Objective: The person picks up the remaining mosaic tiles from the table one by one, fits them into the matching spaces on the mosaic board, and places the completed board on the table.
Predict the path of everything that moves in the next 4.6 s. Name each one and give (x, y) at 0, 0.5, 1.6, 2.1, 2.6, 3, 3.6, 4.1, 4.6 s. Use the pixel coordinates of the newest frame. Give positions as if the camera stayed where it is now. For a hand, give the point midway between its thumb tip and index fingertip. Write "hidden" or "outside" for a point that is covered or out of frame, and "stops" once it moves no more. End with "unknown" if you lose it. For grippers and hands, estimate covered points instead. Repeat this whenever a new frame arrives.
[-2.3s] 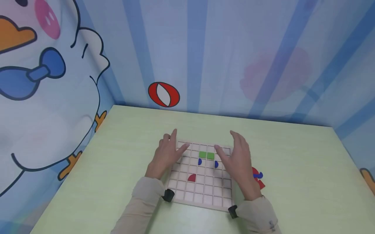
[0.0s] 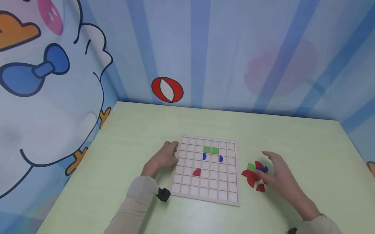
red quarter-circle tile: (251, 183) (251, 180) (251, 182) (246, 175) (233, 169) (223, 168) (203, 177) (197, 180) (196, 179)
right hand: (253, 158) (245, 174) (247, 180) (243, 175) (230, 168) (221, 168) (203, 175) (196, 176) (195, 176)

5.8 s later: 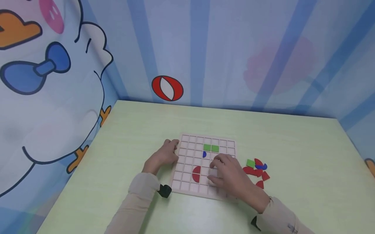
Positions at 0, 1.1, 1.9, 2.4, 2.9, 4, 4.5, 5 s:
right hand: (207, 169) (244, 166) (253, 161) (252, 161) (253, 161) (252, 163) (252, 163) (250, 158)

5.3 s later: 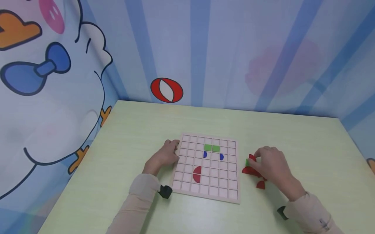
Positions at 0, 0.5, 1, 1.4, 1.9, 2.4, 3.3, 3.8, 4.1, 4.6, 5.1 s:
red quarter-circle tile: (252, 157) (240, 158) (222, 164) (211, 173) (208, 177) (207, 179) stops
right hand: (247, 157) (236, 157) (218, 163) (209, 172) (206, 175) (204, 175) (202, 175) (202, 174) (202, 174) (210, 171) (228, 169)

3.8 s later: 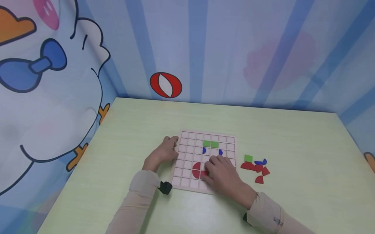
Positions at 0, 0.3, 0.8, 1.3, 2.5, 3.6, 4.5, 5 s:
red quarter-circle tile: (245, 166) (245, 166) (245, 166) hidden (245, 166) (233, 160) (211, 164) (207, 165)
right hand: (201, 170) (201, 171) (209, 167) (227, 165) (241, 162) (230, 159) (209, 162) (206, 164)

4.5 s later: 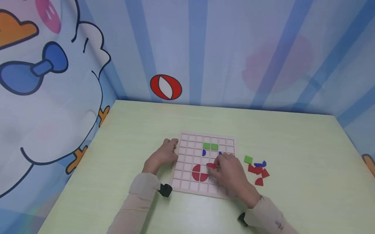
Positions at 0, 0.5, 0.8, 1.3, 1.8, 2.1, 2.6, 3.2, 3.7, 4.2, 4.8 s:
red quarter-circle tile: (211, 166) (207, 167) (205, 167) stops
right hand: (209, 165) (206, 166) (204, 166) (204, 166) (208, 162) (213, 161) (231, 158) (258, 159) stops

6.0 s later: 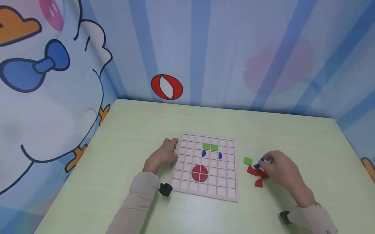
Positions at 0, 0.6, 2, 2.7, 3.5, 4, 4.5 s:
blue semicircle tile: (262, 159) (249, 153) (214, 155) (207, 159) (204, 159) stops
right hand: (255, 159) (244, 152) (211, 154) (204, 157) stops

